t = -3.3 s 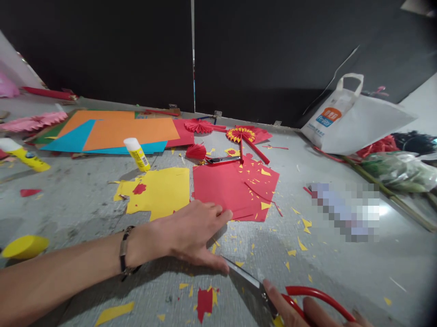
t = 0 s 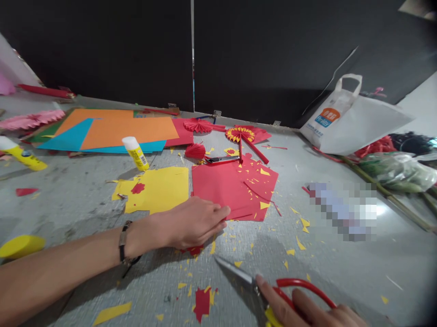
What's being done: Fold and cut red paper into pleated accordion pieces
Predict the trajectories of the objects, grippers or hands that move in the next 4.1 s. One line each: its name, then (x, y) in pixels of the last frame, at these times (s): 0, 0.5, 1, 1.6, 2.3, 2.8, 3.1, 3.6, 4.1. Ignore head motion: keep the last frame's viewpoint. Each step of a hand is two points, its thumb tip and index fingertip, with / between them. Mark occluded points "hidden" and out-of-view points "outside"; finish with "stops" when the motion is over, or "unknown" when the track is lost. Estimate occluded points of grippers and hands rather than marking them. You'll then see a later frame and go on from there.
scissors with red and yellow handles: hidden (302, 254) (291, 263) (288, 258) (290, 247) (290, 262) (289, 262) (284, 262) hidden
red paper sheet: (234, 189) (233, 189) (231, 187) (232, 188) (233, 186) (225, 179) stops
left hand: (225, 226)/(216, 227) (225, 224)/(217, 224) (220, 209)/(214, 214) (223, 223)/(238, 223) (219, 226)/(245, 220) (226, 218)/(241, 195) stops

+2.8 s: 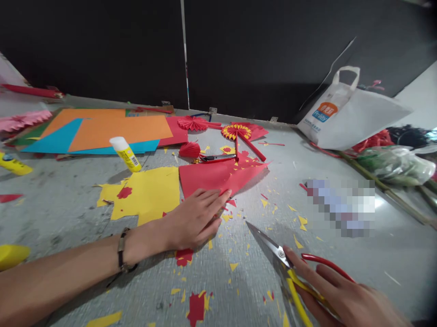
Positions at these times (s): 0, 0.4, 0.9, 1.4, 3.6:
scissors with red and yellow handles: (287, 262) (286, 262) (281, 262) hidden (284, 245)

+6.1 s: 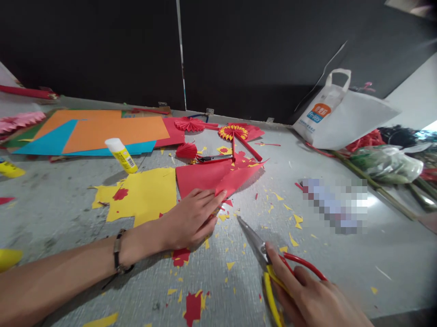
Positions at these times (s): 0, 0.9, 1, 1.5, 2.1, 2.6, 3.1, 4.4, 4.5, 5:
scissors with red and yellow handles: (269, 258) (283, 251) (269, 267) (281, 251) (277, 252) (271, 251) (270, 250) (260, 249) (259, 250) (255, 274)
right hand: (290, 291)/(262, 255) (295, 286)/(278, 248) (291, 289)/(268, 253) (297, 285)/(277, 246) (299, 281)/(273, 242) (300, 288)/(266, 245) (295, 282)/(267, 245) (283, 277)/(259, 240) (281, 280)/(257, 245) (275, 288)/(250, 256)

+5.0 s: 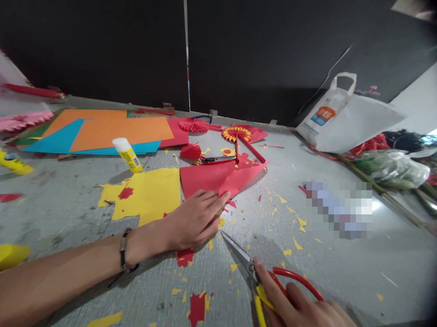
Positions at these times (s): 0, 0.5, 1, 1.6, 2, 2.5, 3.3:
scissors with red and yellow handles: (258, 275) (269, 241) (258, 261) (265, 240) (259, 237) (260, 236) (266, 231)
left hand: (221, 218)/(233, 198) (221, 218)/(233, 199) (221, 219)/(233, 199) (218, 213)/(232, 191) (213, 207)/(228, 183) stops
right hand: (279, 291)/(254, 257) (285, 272)/(267, 235) (277, 279)/(252, 248) (276, 256)/(263, 226) (269, 253)/(257, 224) (271, 256)/(258, 224) (270, 244)/(262, 219)

